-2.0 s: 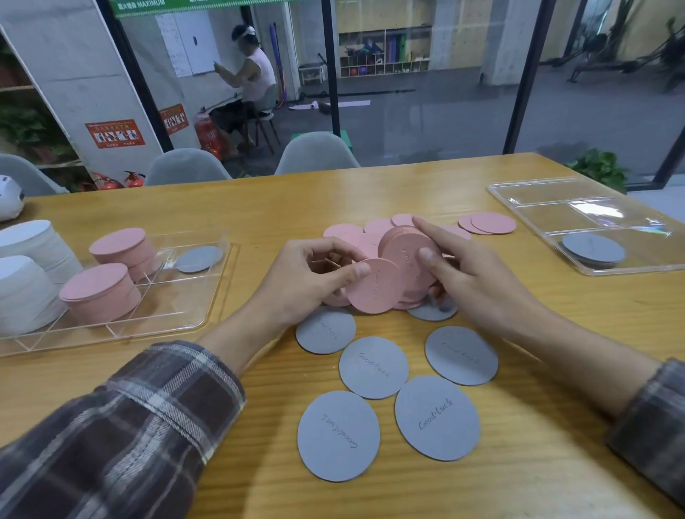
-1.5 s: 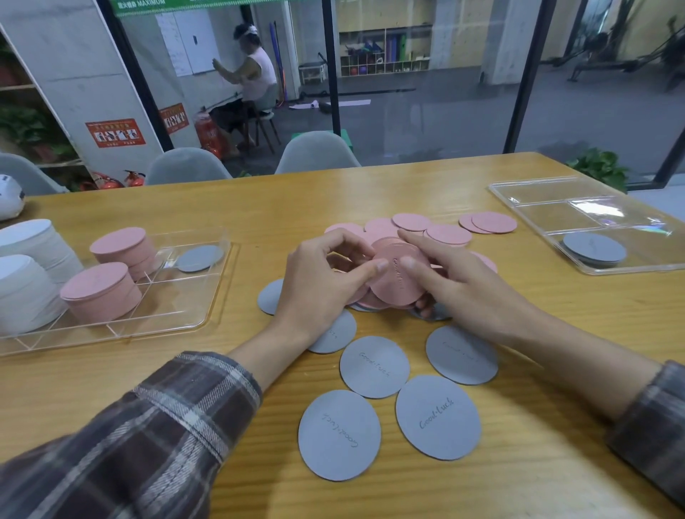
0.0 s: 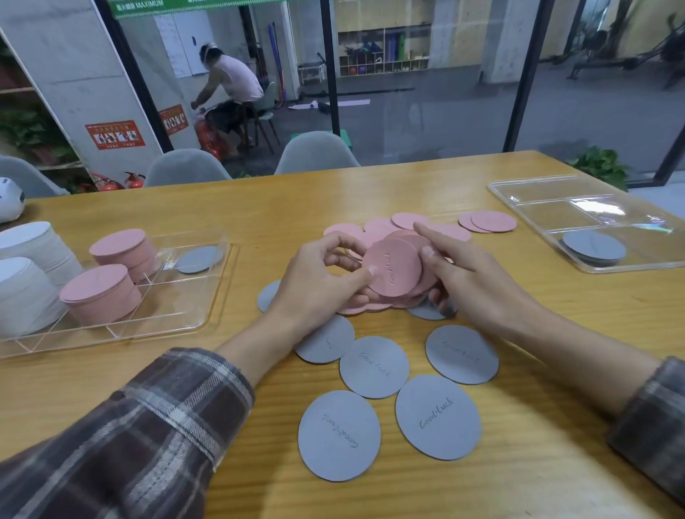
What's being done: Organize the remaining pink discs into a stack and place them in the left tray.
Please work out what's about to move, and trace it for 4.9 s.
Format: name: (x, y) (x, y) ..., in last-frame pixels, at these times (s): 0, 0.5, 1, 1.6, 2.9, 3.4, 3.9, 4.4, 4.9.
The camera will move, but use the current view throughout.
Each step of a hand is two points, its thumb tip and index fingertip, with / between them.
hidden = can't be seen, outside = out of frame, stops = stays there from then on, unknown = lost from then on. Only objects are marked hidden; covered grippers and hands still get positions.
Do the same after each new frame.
thick stack of pink discs: (415, 260) (403, 266) (410, 258) (410, 261) (427, 244) (428, 245) (414, 261) (401, 270) (409, 260)
pink disc: (351, 301) (351, 301) (347, 294) (391, 271) hidden hidden hidden hidden hidden
pink disc: hidden hidden hidden hidden (393, 277) (388, 268) (393, 263) (400, 273) hidden
left hand: (371, 270)/(365, 258) (384, 263)/(372, 267) (362, 294)/(353, 272) (372, 270)/(361, 264) (387, 292)/(380, 249) (368, 269)/(364, 258) (374, 255)/(378, 257) (392, 267)/(381, 253) (368, 289)/(372, 279)
right hand: (424, 248)/(411, 218) (407, 265)/(401, 220) (422, 256)/(412, 213) (419, 250)/(400, 220) (441, 238)/(438, 203) (441, 238)/(438, 205) (424, 246)/(405, 218) (406, 263)/(401, 221) (422, 261)/(415, 219)

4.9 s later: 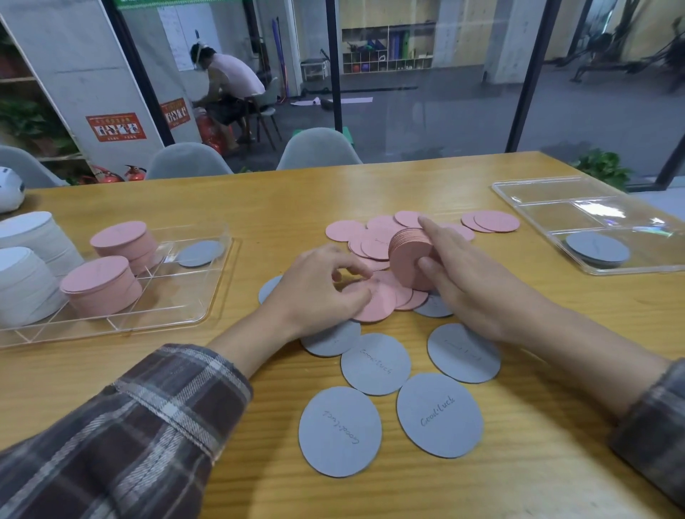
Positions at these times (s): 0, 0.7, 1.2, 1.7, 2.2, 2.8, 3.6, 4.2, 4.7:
thick stack of pink discs: (412, 258) (412, 261) (406, 266) (422, 258) (425, 251) (410, 265) (423, 259) (410, 263) (415, 257)
pink disc: (369, 300) (396, 270) (405, 270) hidden hidden hidden hidden hidden hidden
pink disc: (391, 289) (391, 289) (391, 289) (384, 289) (395, 272) (405, 271) hidden hidden hidden
pink disc: hidden hidden hidden (399, 300) (399, 300) (399, 300) (394, 297) (405, 273) (416, 259)
gray disc: (331, 335) (331, 335) (331, 335) (331, 335) (328, 348) (332, 354) stops
left hand: (370, 286)/(374, 276) (377, 262)/(366, 260) (392, 264)/(373, 264) (388, 294)/(374, 274) (383, 274)/(389, 240) (387, 268)/(391, 247) (394, 298)/(387, 272) (394, 268)/(382, 256) (398, 254)/(386, 224)
right hand: (425, 259)/(419, 216) (420, 249)/(406, 217) (410, 263)/(404, 222) (433, 256)/(430, 224) (433, 244)/(414, 220) (418, 249)/(405, 222) (435, 253)/(428, 219) (422, 246)/(404, 219) (421, 253)/(422, 213)

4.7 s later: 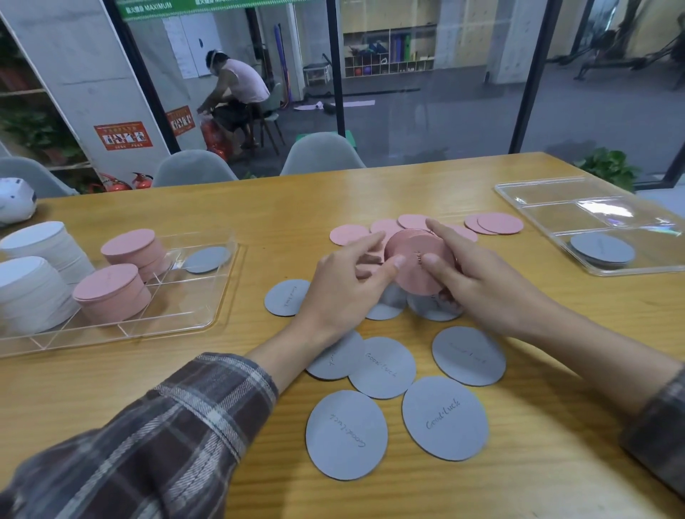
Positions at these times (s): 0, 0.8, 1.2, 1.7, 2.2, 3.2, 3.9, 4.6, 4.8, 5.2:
thick stack of pink discs: (418, 261) (474, 243) (504, 227) (479, 237) (479, 237) (456, 264) (478, 246) (481, 241) (478, 241) (473, 246)
pink disc: hidden (471, 281) (474, 279) (457, 288) (449, 276) (457, 271) hidden hidden hidden hidden
pink disc: hidden hidden hidden hidden (481, 285) hidden (469, 282) (469, 274) (455, 278) (444, 268)
left hand: (401, 258)/(389, 229) (433, 261)/(442, 243) (484, 295)/(475, 267) (455, 300)/(437, 284) (435, 273)/(431, 255) (443, 266)/(431, 255) (462, 295)/(453, 285) (448, 260)/(450, 267) (437, 266)/(443, 264) (422, 261)/(436, 240)
right hand: (424, 257)/(425, 217) (479, 235)/(476, 216) (508, 221)/(512, 202) (485, 231)/(488, 206) (485, 232)/(486, 194) (456, 253)/(448, 212) (483, 245)/(476, 203) (491, 238)/(482, 197) (487, 238)/(477, 197) (481, 240)/(463, 206)

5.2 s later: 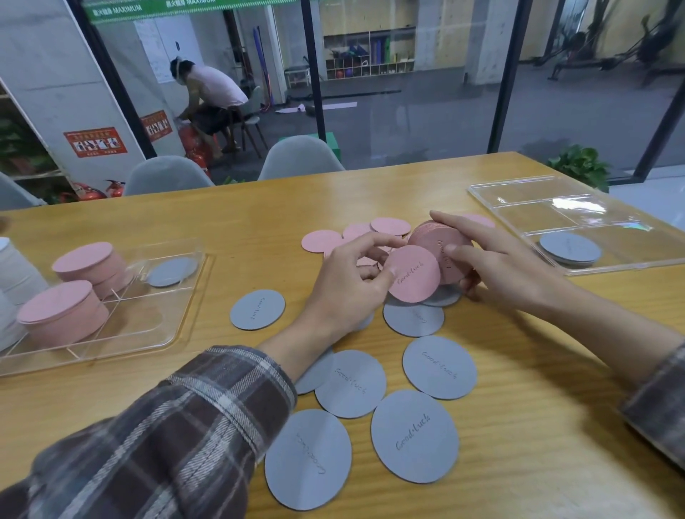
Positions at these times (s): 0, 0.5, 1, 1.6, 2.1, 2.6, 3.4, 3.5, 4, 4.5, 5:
thick stack of pink discs: (441, 250) (431, 257) (420, 260) (426, 254) (431, 251) (429, 253) (403, 266) (401, 261) (394, 266) (398, 270) (386, 268)
pink disc: hidden hidden hidden (365, 262) (386, 278) (378, 272) (403, 271) hidden hidden hidden hidden
left hand: (390, 267)/(403, 245) (395, 264)/(387, 255) (398, 267)/(388, 259) (370, 275)/(362, 262) (382, 296)/(390, 261) (365, 265)/(372, 247) (387, 262)/(376, 245) (393, 265)/(378, 231) (387, 282)/(370, 227) (387, 281)/(369, 228) (368, 275)/(367, 244)
right hand: (449, 243)/(430, 210) (449, 242)/(421, 216) (421, 261)/(417, 213) (433, 255)/(426, 208) (433, 247)/(421, 206) (431, 250)/(415, 213) (406, 261)/(388, 223) (405, 260)/(391, 217) (405, 282)/(407, 224) (408, 283)/(414, 223) (402, 272)/(398, 243)

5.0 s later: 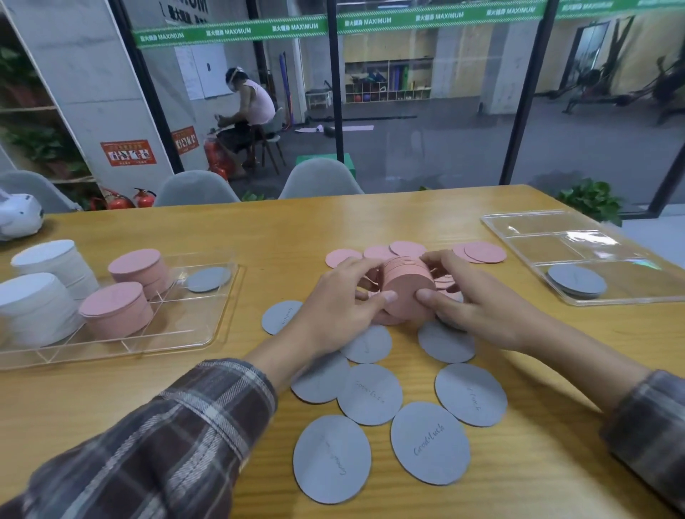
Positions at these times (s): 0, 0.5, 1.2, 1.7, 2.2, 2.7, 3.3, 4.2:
thick stack of pink discs: (407, 288) (270, 271) (122, 239) (124, 244) stops
left hand: (390, 293)/(390, 265) (261, 273)/(255, 252) (101, 234)/(110, 235) (99, 233)/(110, 246) (115, 276)/(100, 221) (129, 276)/(105, 217) (128, 238)/(110, 188) (405, 305)/(380, 286)
right hand: (421, 292)/(418, 266) (287, 267)/(281, 245) (138, 228)/(147, 234) (139, 226)/(158, 252) (136, 271)/(145, 265) (149, 266)/(154, 261) (180, 255)/(191, 232) (415, 294)/(414, 278)

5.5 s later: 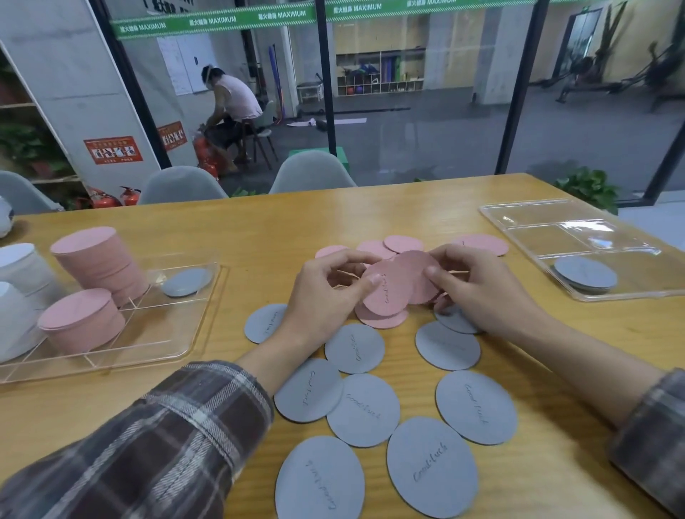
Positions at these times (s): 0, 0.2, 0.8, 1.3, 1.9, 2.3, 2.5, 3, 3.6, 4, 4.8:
thin stack of pink discs: (417, 276) (408, 289) (429, 274) (412, 283) (484, 255) (484, 254) (476, 258) (460, 264) (442, 285) (444, 271) (440, 280)
pink disc: (386, 288) (399, 293) hidden hidden hidden hidden hidden hidden hidden hidden hidden
pink disc: (382, 314) (382, 314) (380, 308) (409, 285) hidden hidden hidden hidden hidden hidden hidden
pink disc: hidden hidden hidden hidden (442, 258) (443, 270) (431, 293) (427, 297) (433, 283) (444, 271) hidden
left hand: (377, 278)/(379, 263) (390, 290)/(383, 268) (389, 310)/(376, 289) (394, 276)/(390, 267) (446, 292)/(433, 270) (437, 304)/(419, 301) (420, 301)/(395, 312) (426, 309)/(415, 272) (412, 283)/(417, 253) (423, 290)/(415, 262) (418, 273)/(418, 252)
right hand: (431, 266)/(422, 265) (417, 266)/(402, 275) (437, 260)/(428, 259) (425, 259)/(408, 269) (493, 245)/(486, 241) (493, 246)/(486, 242) (486, 248)/(477, 243) (472, 253)/(458, 244) (459, 258)/(433, 261) (453, 262)/(443, 257) (456, 252)/(435, 259)

